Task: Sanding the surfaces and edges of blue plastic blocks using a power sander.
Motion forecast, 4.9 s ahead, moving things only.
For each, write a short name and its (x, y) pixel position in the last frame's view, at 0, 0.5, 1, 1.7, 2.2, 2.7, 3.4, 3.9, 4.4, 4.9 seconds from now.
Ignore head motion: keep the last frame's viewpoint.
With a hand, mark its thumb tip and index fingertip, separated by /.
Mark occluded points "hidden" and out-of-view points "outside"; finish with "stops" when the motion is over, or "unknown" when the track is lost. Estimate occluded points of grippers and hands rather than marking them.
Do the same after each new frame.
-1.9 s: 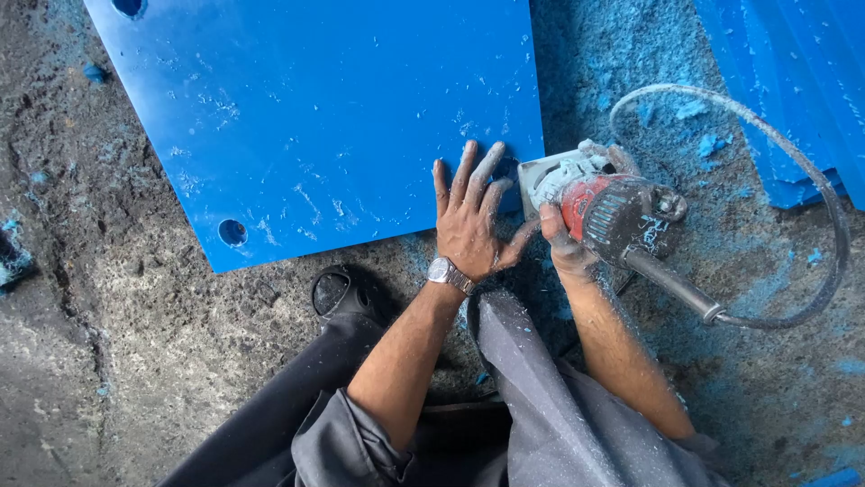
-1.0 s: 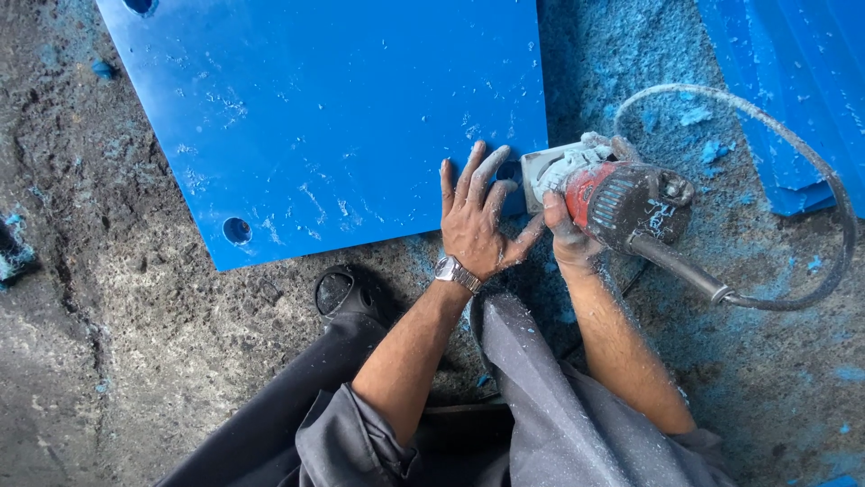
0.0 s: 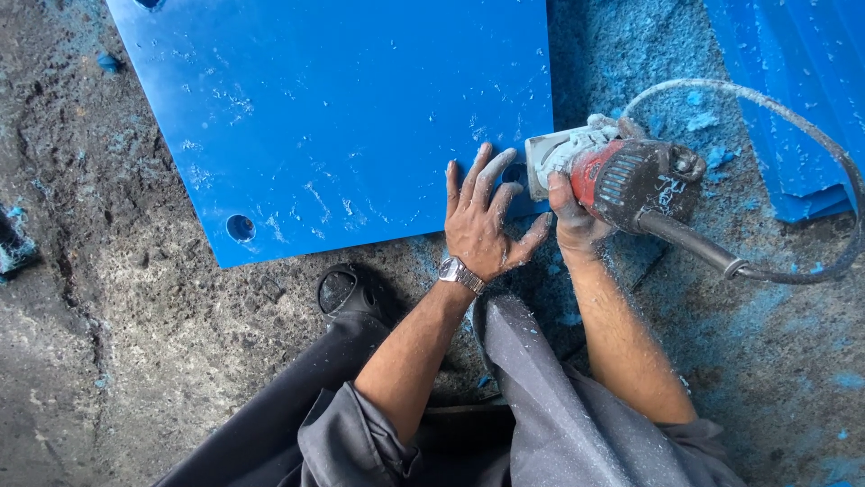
red and black corded power trimmer: (618, 179) (619, 165) (618, 151) (622, 131) (624, 113) (626, 99) (622, 80) (619, 70) (625, 50) (627, 31)
right hand: (554, 187)/(612, 146) (554, 171)/(617, 121) (552, 161)/(598, 128) (553, 143)/(622, 102) (554, 132)/(628, 84) (552, 116)/(625, 65) (550, 98)/(626, 44) (548, 91)/(615, 35) (550, 77)/(617, 24) (555, 63)/(627, 7)

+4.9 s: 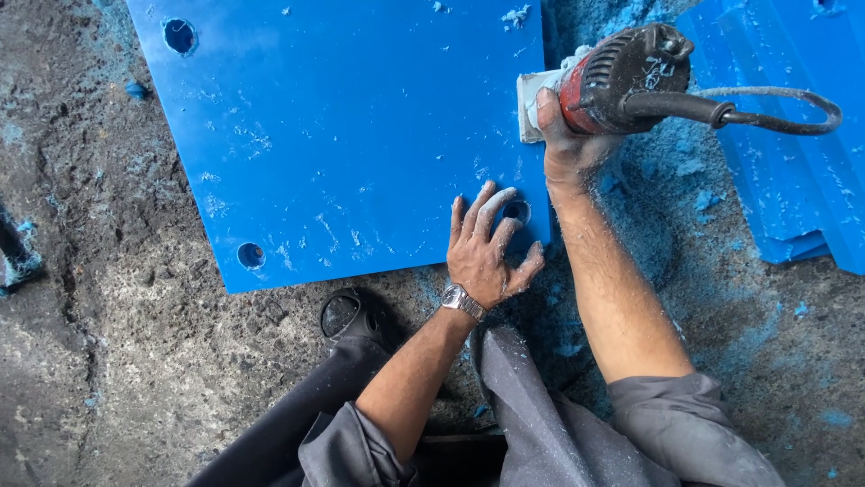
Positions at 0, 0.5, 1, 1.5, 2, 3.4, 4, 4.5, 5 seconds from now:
red and black corded power trimmer: (608, 85) (612, 66) (618, 53) (617, 41) (616, 34) (602, 166) (588, 194) (593, 177) (594, 171)
blue plastic block with corner holes: (354, 112) (355, 110) (357, 109) (357, 112) (358, 115) (358, 168) (346, 213) (350, 204) (349, 205)
left hand: (541, 250)/(519, 225) (543, 247)/(520, 223) (542, 247)/(521, 221) (542, 247)/(521, 224) (541, 251)/(521, 227) (519, 315)/(502, 289) (483, 87)/(462, 40) (486, 71)/(470, 38) (487, 71)/(471, 37)
right hand: (544, 110)/(608, 64) (546, 93)/(621, 50) (546, 80)/(608, 34) (547, 66)/(592, 39) (547, 59)/(587, 33) (549, 176)/(597, 128) (534, 199)/(587, 155) (539, 180)/(586, 140) (540, 174)/(583, 138)

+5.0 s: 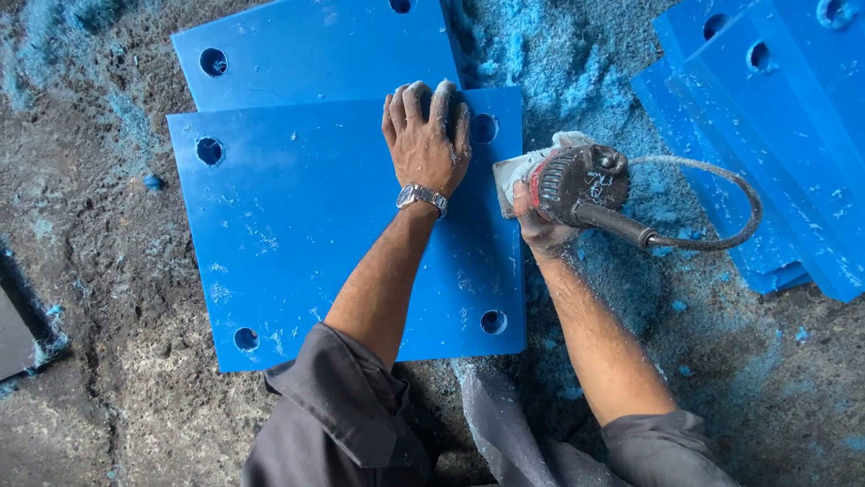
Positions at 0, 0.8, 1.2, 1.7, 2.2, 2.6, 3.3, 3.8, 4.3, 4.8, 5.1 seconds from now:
red and black corded power trimmer: (565, 184) (568, 171) (569, 162) (573, 150) (574, 139) (575, 131) (580, 110) (582, 96) (585, 79) (584, 65) (584, 60)
right hand: (519, 191)/(552, 157) (519, 181)/(562, 146) (522, 173)/(563, 137) (523, 161)/(562, 124) (523, 150)/(572, 111) (523, 141)/(566, 105) (526, 120)/(577, 82) (526, 108)/(576, 74) (529, 98)/(587, 67) (530, 83)/(573, 56) (529, 77)/(567, 52)

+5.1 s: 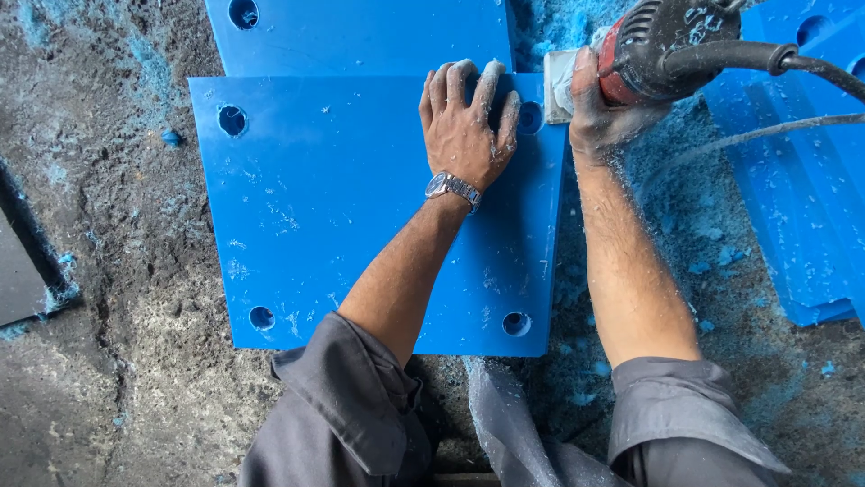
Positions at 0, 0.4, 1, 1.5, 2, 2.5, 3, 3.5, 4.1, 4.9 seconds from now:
red and black corded power trimmer: (649, 54) (649, 48) (650, 41) (645, 107) (633, 163) (646, 40) (778, 230) (696, 306) (625, 330) (589, 309)
blue plastic block with corner holes: (384, 214) (383, 214) (384, 214) (381, 214) (374, 220) (376, 226) (410, 231) (406, 159) (394, 169) (394, 170)
left hand: (514, 99)/(496, 64) (514, 99)/(497, 64) (514, 99)/(495, 65) (512, 99)/(496, 67) (511, 104)/(496, 72) (517, 118)/(499, 79) (595, 228)/(576, 163) (547, 282)/(566, 236) (516, 324)/(513, 272) (535, 325)/(528, 265)
right hand: (585, 68)/(631, 44) (586, 56)/(631, 34) (588, 46)/(631, 23) (584, 111)/(652, 71) (579, 165)/(642, 142) (591, 45)/(638, 18) (718, 219)/(831, 202) (651, 307)/(716, 279) (578, 343)/(620, 298) (541, 322)/(556, 276)

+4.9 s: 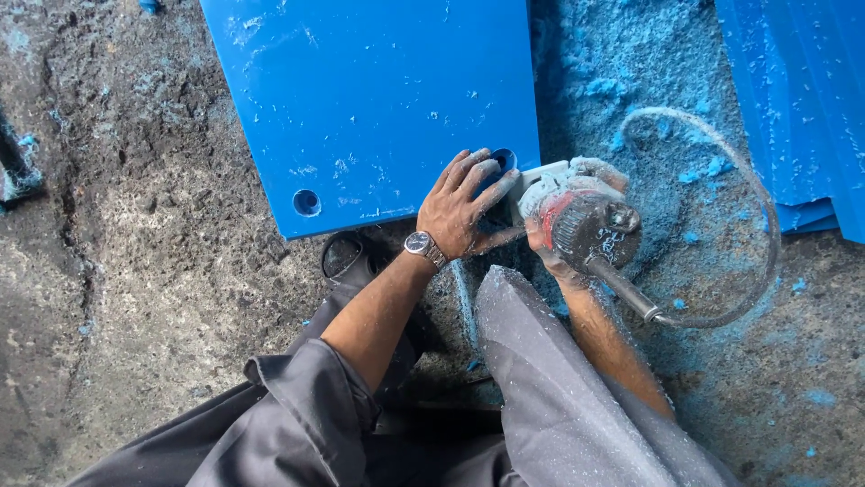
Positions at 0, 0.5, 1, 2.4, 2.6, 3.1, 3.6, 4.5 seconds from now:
red and black corded power trimmer: (578, 222) (587, 217) (593, 221) (591, 213) (591, 210) (589, 203) (588, 192) (588, 174)
blue plastic block with corner holes: (374, 54) (370, 57) (373, 61) (369, 67) (369, 66) (366, 63) stops
left hand: (521, 236)/(519, 172) (526, 234)/(523, 168) (525, 238)/(504, 173) (526, 221)/(504, 184) (526, 219)/(504, 185) (522, 216)/(503, 191) (519, 208)/(506, 191) (513, 202)/(503, 190)
right hand: (528, 235)/(548, 188) (533, 225)/(573, 180) (580, 205)/(572, 199) (541, 220)/(559, 178) (550, 220)/(558, 176) (532, 209)/(563, 170) (533, 200)/(563, 162) (531, 180)/(562, 143)

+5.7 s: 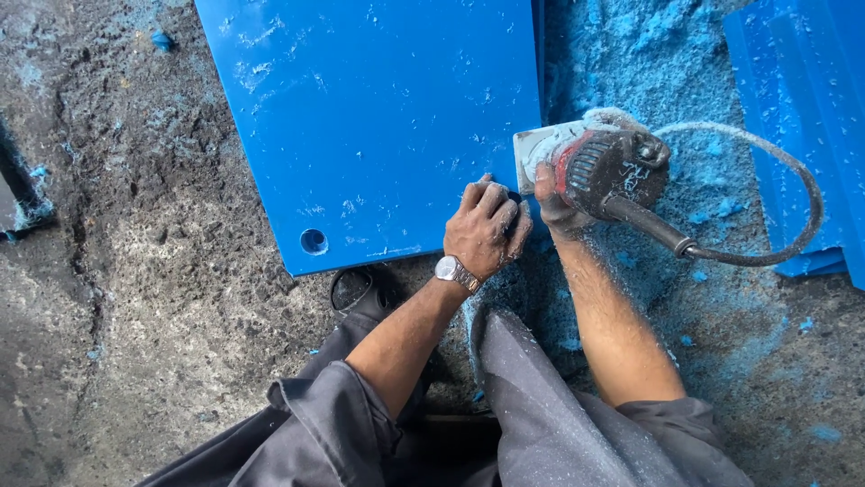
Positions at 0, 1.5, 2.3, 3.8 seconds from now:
red and black corded power trimmer: (597, 166) (600, 131) (594, 113) (629, 99)
blue plastic block with corner holes: (377, 81) (377, 78) (375, 72) (402, 43)
left hand: (528, 217)/(515, 208) (529, 222)/(516, 207) (530, 224)/(518, 212) (512, 240)/(534, 187)
right hand: (540, 175)/(579, 136) (544, 140)/(588, 102) (542, 123)/(572, 91) (579, 134)/(614, 79)

